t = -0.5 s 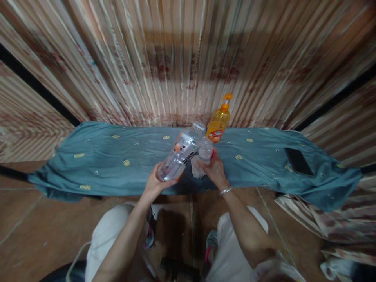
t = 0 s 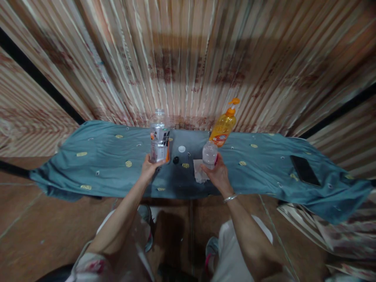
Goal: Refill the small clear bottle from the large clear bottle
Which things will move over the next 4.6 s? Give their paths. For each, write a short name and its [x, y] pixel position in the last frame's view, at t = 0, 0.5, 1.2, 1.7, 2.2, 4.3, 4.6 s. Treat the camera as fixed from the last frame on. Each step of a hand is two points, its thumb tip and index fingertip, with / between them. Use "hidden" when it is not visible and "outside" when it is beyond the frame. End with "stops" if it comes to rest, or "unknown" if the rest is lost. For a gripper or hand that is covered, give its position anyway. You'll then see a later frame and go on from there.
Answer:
large clear plastic bottle: [159, 142] [156, 149] stops
small clear bottle with pink label: [210, 154] [214, 152] [216, 151] [207, 150] [195, 151] [201, 164] [198, 163]
left hand: [159, 155]/[158, 153] [158, 159]/[156, 156] [161, 174]/[154, 167] [207, 175]/[199, 154] [197, 158]/[197, 154] [202, 168]/[204, 165] unknown
right hand: [202, 165]/[214, 152] [204, 164]/[216, 153] [204, 162]/[216, 154] [195, 160]/[207, 151] [188, 163]/[201, 146] [231, 140]/[207, 142] [227, 144]/[214, 146]

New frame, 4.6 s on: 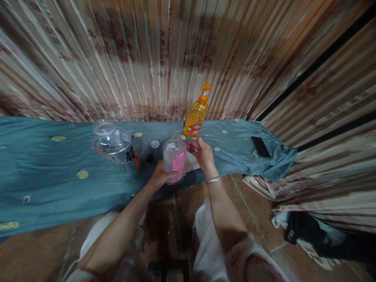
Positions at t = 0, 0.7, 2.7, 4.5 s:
small clear bottle with pink label: [175, 160] [164, 159] [164, 169] hidden
white paper tissue: [192, 161] [180, 161] [138, 170] [132, 173]
right hand: [201, 135]/[189, 139] [174, 168]/[184, 148] [158, 161]/[162, 162] [160, 165]/[160, 163]

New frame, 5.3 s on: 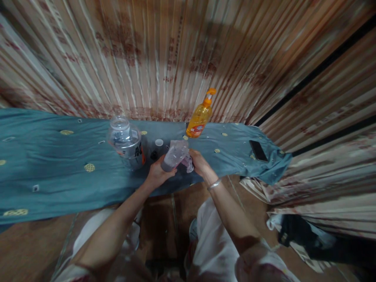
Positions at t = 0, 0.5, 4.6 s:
white paper tissue: [187, 162] [183, 174] [186, 163]
small black bottle cap: [154, 156] [154, 156] [177, 141]
right hand: [183, 148]/[185, 156] [180, 165]/[180, 172] [180, 147]/[171, 139]

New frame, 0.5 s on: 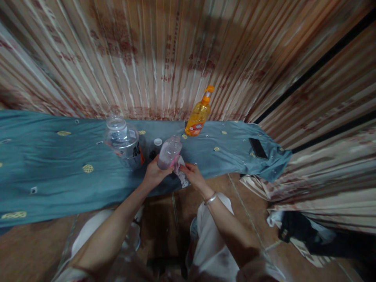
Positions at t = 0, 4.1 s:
white paper tissue: [182, 174] [185, 163]
small black bottle cap: [153, 155] [175, 140]
right hand: [179, 164]/[179, 171] [178, 147]/[169, 138]

